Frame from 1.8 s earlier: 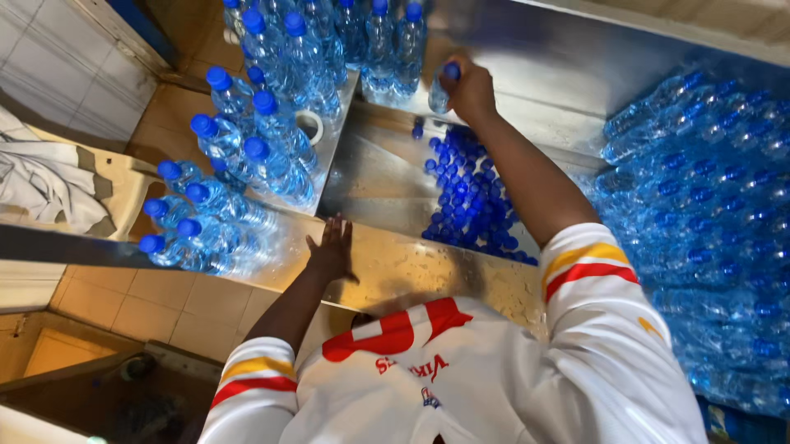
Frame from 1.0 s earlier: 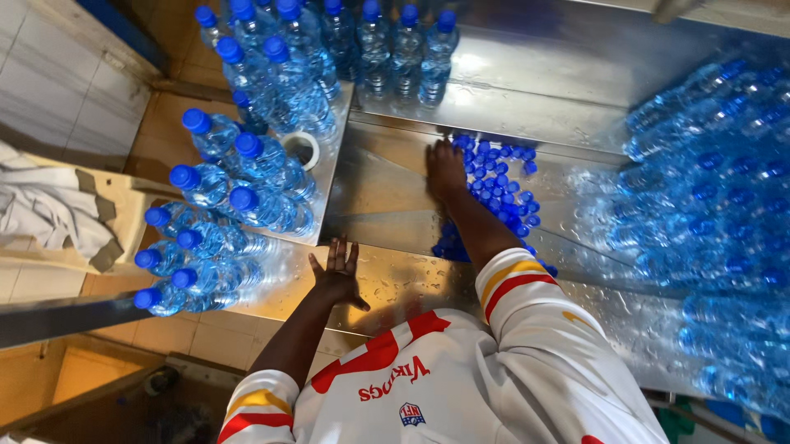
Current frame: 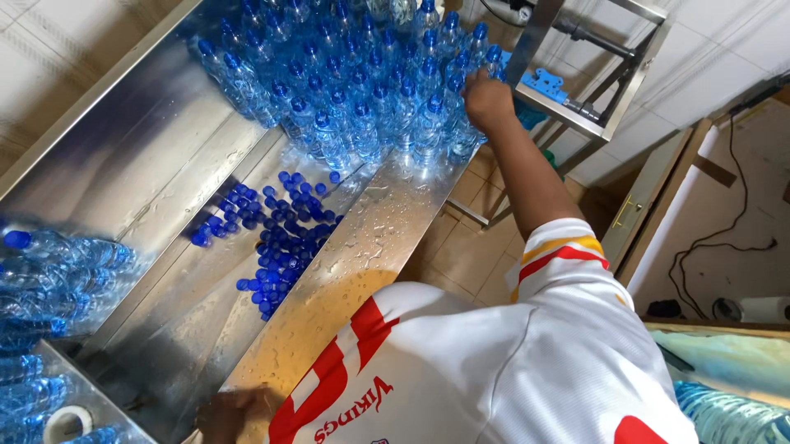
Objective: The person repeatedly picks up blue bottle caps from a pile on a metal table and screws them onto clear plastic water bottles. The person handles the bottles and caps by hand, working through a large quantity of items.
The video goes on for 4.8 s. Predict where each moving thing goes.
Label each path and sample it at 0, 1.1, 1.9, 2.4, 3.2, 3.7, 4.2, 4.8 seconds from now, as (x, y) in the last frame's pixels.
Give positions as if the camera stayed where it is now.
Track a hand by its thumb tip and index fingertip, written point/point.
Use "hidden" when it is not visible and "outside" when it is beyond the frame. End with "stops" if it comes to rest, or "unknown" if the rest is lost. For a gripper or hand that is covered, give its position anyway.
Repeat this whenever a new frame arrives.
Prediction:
clear plastic water bottle: (468, 123) (243, 307) (231, 333) (208, 347) (60, 316) (43, 328) stops
right hand: (462, 92)/(468, 81) (242, 240)/(233, 254) (219, 290)/(223, 274) (180, 306)/(199, 298) (35, 371)/(42, 309) (38, 362)/(12, 309) (244, 297)/(245, 288) (407, 101)/(433, 89)

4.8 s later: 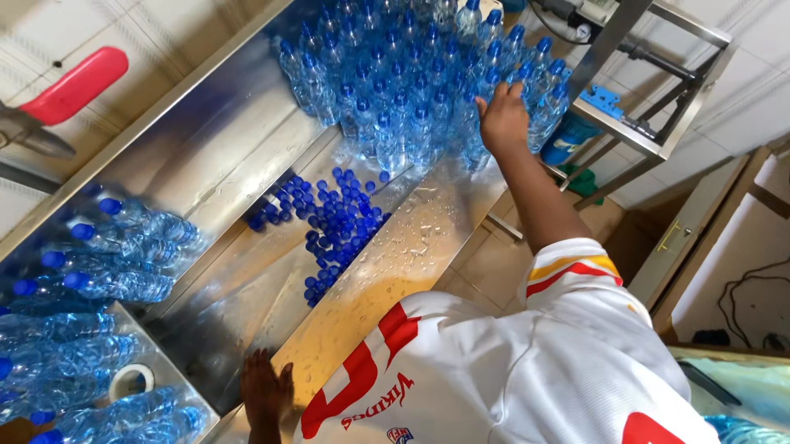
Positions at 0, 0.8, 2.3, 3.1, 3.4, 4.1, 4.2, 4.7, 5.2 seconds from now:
clear plastic water bottle: (484, 133) (307, 256) (202, 278) (141, 266) stops
clear plastic water bottle: hidden hidden hidden hidden hidden hidden hidden (532, 127) (311, 240)
blue bottle cap: hidden hidden hidden hidden hidden (470, 151) (523, 104) hidden hidden
left hand: (291, 357)/(262, 345) (250, 278)/(287, 268) (294, 343)/(208, 333) (313, 371)/(264, 343) (316, 363)/(268, 337) (306, 361)/(266, 348) (306, 361)/(265, 349) (308, 359)/(263, 357) (267, 255)/(290, 252)
right hand: (474, 99)/(500, 89) (341, 191)/(330, 186) (193, 314)/(189, 283) (136, 274)/(133, 243) (289, 303)/(281, 284) (473, 138)/(462, 143) (521, 90)/(516, 110) (537, 108)/(542, 103) (336, 194)/(331, 201)

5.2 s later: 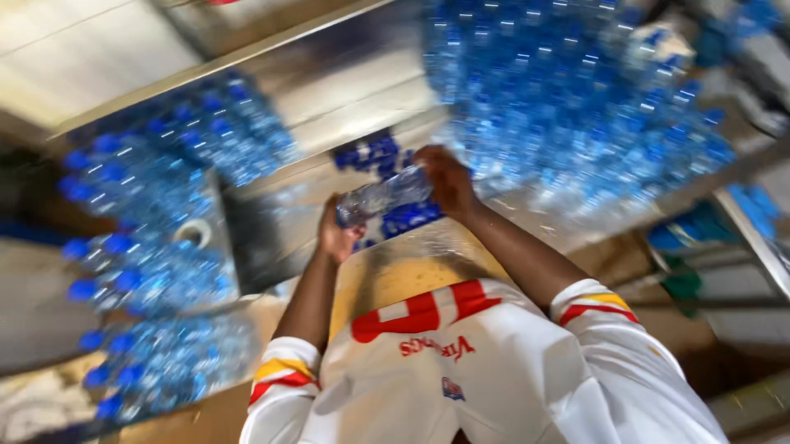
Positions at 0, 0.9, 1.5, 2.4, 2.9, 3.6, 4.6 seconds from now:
clear plastic water bottle: (383, 197) (310, 236) (311, 227) (259, 137) (267, 140) stops
blue bottle cap: hidden (343, 212) (348, 203) (244, 114) stops
left hand: (341, 190)/(361, 198) (269, 234)/(293, 248) (276, 243)/(277, 236) (330, 315)/(303, 263) (333, 316)/(307, 267) (380, 252)/(361, 245) (332, 202)/(371, 210)
right hand: (424, 168)/(417, 171) (334, 215)/(333, 194) (338, 188)/(353, 209) (235, 149)/(265, 121) (300, 226)/(305, 202) (553, 138)/(547, 142) (428, 180)/(413, 180)

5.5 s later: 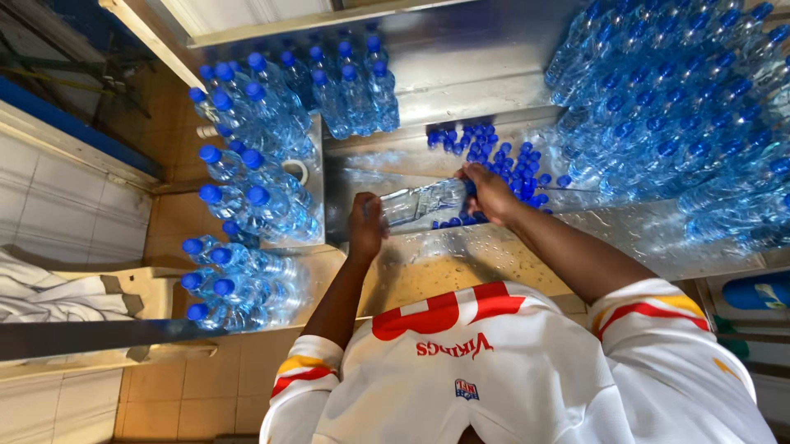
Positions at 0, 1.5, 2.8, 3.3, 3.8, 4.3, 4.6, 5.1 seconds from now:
clear plastic water bottle: (422, 201) (347, 164) (343, 149) stops
clear plastic water bottle: hidden hidden hidden (759, 222) (663, 235) (457, 202) (412, 215) (400, 228)
left hand: (376, 195)/(379, 200) (400, 260)/(378, 213) (398, 268)/(381, 231) (395, 266)/(377, 231) (405, 240)/(388, 211) (424, 187)/(423, 181) (376, 204)/(386, 218) (369, 220)/(375, 234)
right hand: (459, 164)/(454, 171) (325, 150)/(333, 135) (518, 201)/(521, 194) (789, 184)/outside (677, 217)/(692, 222) (519, 153)/(504, 161) (457, 197)/(460, 181) (426, 214)/(430, 194)

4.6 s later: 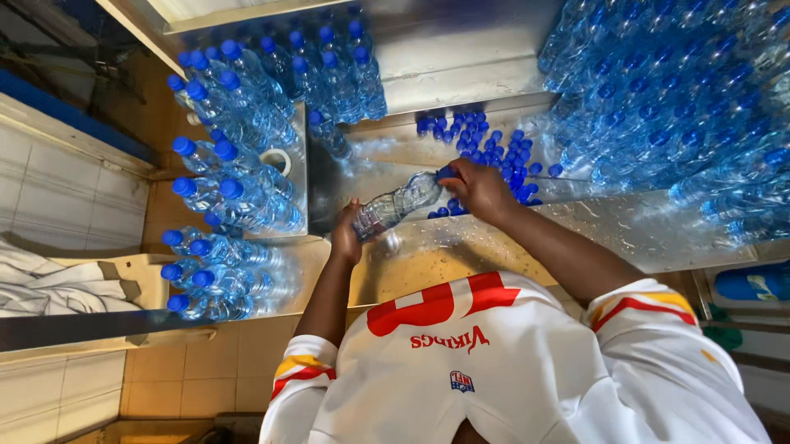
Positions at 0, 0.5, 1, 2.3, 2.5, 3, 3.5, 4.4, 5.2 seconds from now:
clear plastic water bottle: (397, 205) (381, 218) (372, 186) (324, 159) stops
clear plastic water bottle: hidden hidden hidden hidden hidden (722, 183) (488, 203) (382, 222) (327, 186)
blue bottle cap: hidden hidden hidden hidden (601, 192) (578, 190) (553, 188) (415, 194) (347, 177)
left hand: (359, 194)/(369, 209) (352, 211)/(359, 225) (363, 228)/(341, 196) (382, 258)/(365, 225) (382, 257)/(362, 224) (381, 249)/(364, 223) (425, 179)/(439, 190) (344, 213)/(344, 221) (368, 231)/(351, 199)
right hand: (439, 188)/(442, 171) (405, 205)/(411, 185) (383, 153)/(392, 162) (457, 198)/(470, 193) (587, 179)/(603, 173) (756, 140)/(778, 134) (544, 181)/(540, 181) (403, 201)/(407, 191) (296, 174)/(302, 158)

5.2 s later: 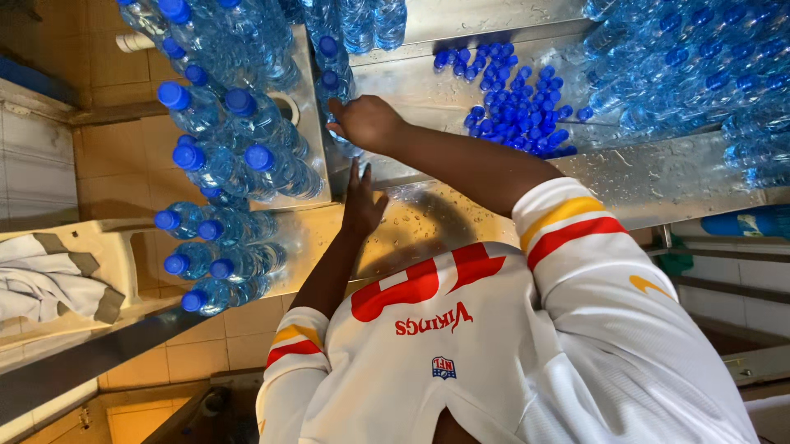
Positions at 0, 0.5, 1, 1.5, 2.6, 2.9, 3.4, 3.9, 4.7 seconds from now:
clear plastic water bottle: hidden hidden hidden hidden hidden outside (557, 175) (459, 183) (409, 177)
blue bottle cap: (381, 129) (328, 117) stops
blue bottle cap: hidden hidden hidden hidden outside (767, 148) (637, 166) (522, 158) (460, 160)
left hand: (396, 190)/(376, 152) (394, 171)/(363, 142) (440, 168)/(431, 153) (485, 175)/(480, 147) (550, 171)/(550, 139) (527, 171)/(520, 148) (504, 134)/(499, 155) (421, 162)/(416, 174) (365, 173)/(367, 183)
right hand: (319, 126)/(323, 105) (444, 113)/(454, 96) (492, 133)/(500, 128) (590, 163)/(595, 155) outside outside (633, 152)/(631, 154) (509, 163)/(510, 149) (460, 153)/(448, 152)

